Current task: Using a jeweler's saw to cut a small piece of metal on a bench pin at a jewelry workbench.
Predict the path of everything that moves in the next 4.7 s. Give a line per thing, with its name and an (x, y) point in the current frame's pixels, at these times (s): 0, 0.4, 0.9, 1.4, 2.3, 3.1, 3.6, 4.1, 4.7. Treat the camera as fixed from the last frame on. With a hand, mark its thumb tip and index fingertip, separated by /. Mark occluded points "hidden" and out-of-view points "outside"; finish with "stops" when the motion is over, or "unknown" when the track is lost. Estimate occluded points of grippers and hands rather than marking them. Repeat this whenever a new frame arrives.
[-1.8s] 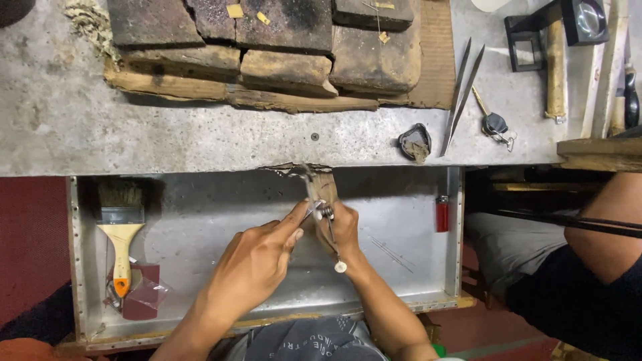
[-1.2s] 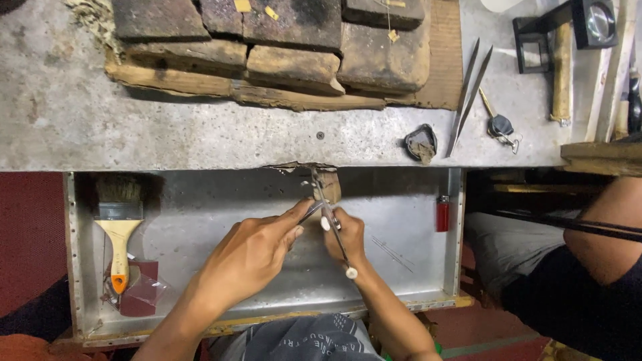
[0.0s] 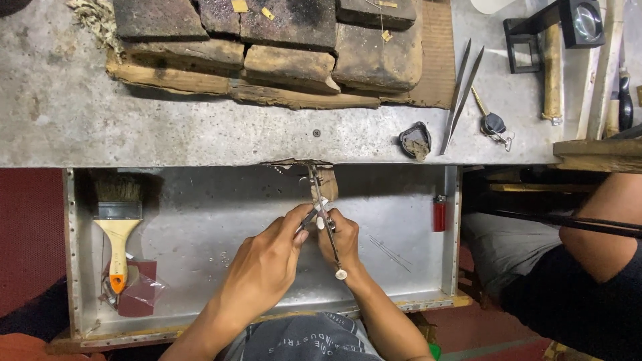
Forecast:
jeweler's saw: (326, 223) (336, 230) (335, 229) (336, 229) (334, 220) (328, 223) (329, 215) (330, 214) (341, 206)
left hand: (297, 242)/(311, 206) (308, 242)/(319, 207) (308, 242)/(323, 203) (310, 242)/(322, 203) (305, 242)/(325, 206) (292, 239)/(307, 201) (290, 240)/(308, 200) (288, 238)/(308, 198) (284, 235)/(308, 195)
right hand: (322, 216)/(325, 225) (327, 222)/(326, 231) (328, 222)/(329, 233) (329, 224)/(329, 234) (330, 204)/(329, 216) (321, 216)/(322, 225) (328, 209)/(328, 221) (321, 209)/(322, 223) (315, 202)/(317, 218)

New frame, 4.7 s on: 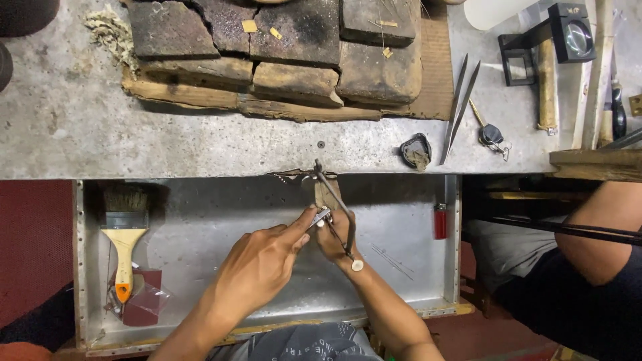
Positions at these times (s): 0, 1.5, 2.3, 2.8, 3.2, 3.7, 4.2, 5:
jeweler's saw: (343, 216) (353, 210) (342, 227) (350, 220) (354, 217) (355, 226) (352, 221) (340, 236)
left hand: (288, 245)/(312, 206) (299, 243)/(314, 208) stops
right hand: (318, 212)/(320, 228) (315, 225)/(331, 237) (320, 226)/(323, 242) (320, 229)/(326, 245) (321, 234)/(324, 248) (324, 233)/(339, 252) (322, 227)/(333, 242) (329, 232)/(327, 241)

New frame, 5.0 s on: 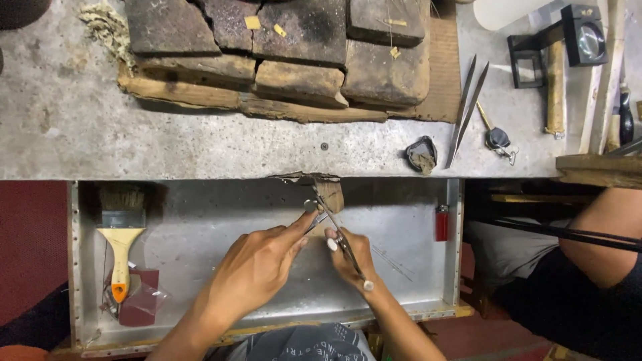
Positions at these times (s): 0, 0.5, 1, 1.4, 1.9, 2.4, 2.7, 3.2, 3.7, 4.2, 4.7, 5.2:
jeweler's saw: (341, 239) (336, 233) (324, 215) (328, 225) (318, 215) (313, 221) (328, 231) (351, 223) (351, 222) (351, 223) (335, 224) (346, 231)
right hand: (331, 234)/(327, 243) (326, 228)/(329, 240) (325, 219)/(335, 235) (328, 227)/(326, 232) (327, 221)/(338, 233) (327, 221)/(339, 232) (334, 232)/(334, 240) (332, 227)/(348, 239) (343, 233)/(341, 238) (334, 230)/(349, 240) (327, 222)/(331, 234) (329, 230)/(344, 245)

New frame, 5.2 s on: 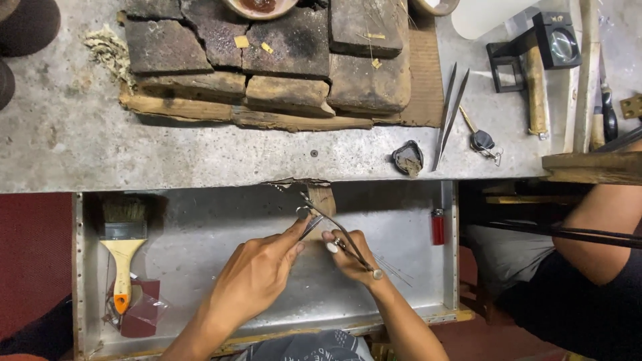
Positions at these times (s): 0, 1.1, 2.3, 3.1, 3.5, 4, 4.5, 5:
jeweler's saw: (342, 236) (313, 226) (352, 223) (349, 227) (349, 227) (348, 227) (332, 221) (323, 236)
pliers gripping a small metal piece: (309, 228) (312, 225) (307, 241) (304, 234) (307, 233) (306, 235) (313, 225) (311, 228)
left hand: (295, 252)/(310, 215) (294, 251)/(307, 213) (291, 266)/(308, 227) (292, 257)/(304, 219) (294, 256)/(308, 217) (299, 257)/(306, 218) (298, 256)/(309, 212) (294, 258)/(307, 218)
right hand: (326, 235)/(341, 250) (314, 223)/(327, 235) (327, 240)/(323, 241) (317, 228)/(339, 242) (318, 228)/(342, 241) (317, 229)/(341, 241) (312, 213)/(310, 221) (329, 232)/(328, 236)

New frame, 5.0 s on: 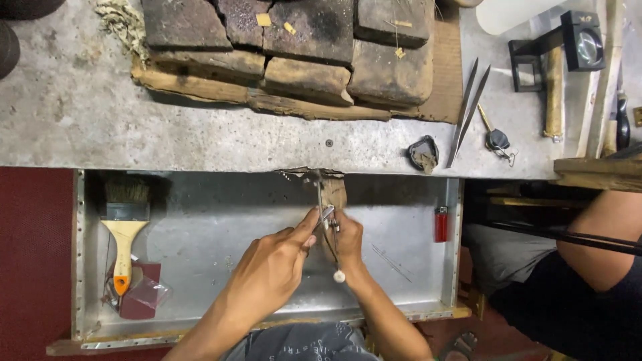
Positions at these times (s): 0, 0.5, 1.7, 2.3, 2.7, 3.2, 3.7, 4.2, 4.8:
jeweler's saw: (327, 229) (322, 234) (319, 237) (342, 233) (363, 211) stops
pliers gripping a small metal piece: (320, 221) (323, 218) (323, 218) (305, 236) (302, 218) (305, 213) (311, 209) stops
left hand: (302, 249)/(316, 210) (300, 246)/(323, 207) (303, 246)/(320, 205) (293, 258)/(302, 236) (297, 232)/(314, 207) (302, 226)/(315, 204) (301, 213)/(316, 203) (301, 214)/(312, 208) (301, 214)/(315, 209)
right hand: (333, 225)/(332, 228) (332, 228)/(334, 238) (331, 233)/(332, 244) (324, 231)/(338, 246) (317, 241)/(337, 255) (318, 235)/(339, 248) stops

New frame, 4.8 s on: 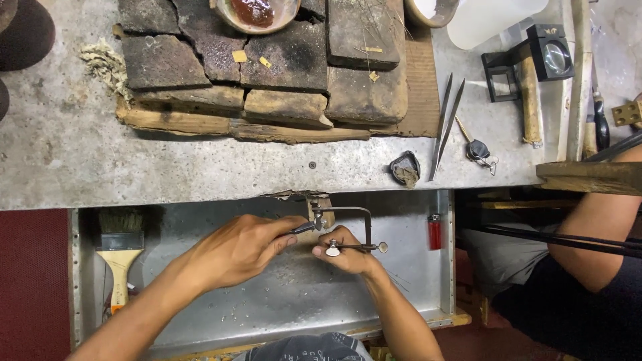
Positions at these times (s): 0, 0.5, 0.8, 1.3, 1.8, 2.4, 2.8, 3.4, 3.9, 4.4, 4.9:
jeweler's saw: (356, 227) (352, 238) (346, 236) (345, 247) (340, 245) (342, 238) (345, 233) stops
left hand: (288, 235)/(303, 227) (289, 235)/(309, 226) (291, 238)/(308, 231) (288, 238)/(307, 224) (291, 239)/(309, 228) (294, 242)/(309, 226) stops
right hand: (312, 249)/(335, 260) (320, 242)/(336, 259) (312, 237)/(328, 252) (323, 239)/(331, 259) (318, 232)/(323, 255) (317, 232)/(331, 252) (318, 233)/(332, 254) (317, 233)/(337, 249) stops

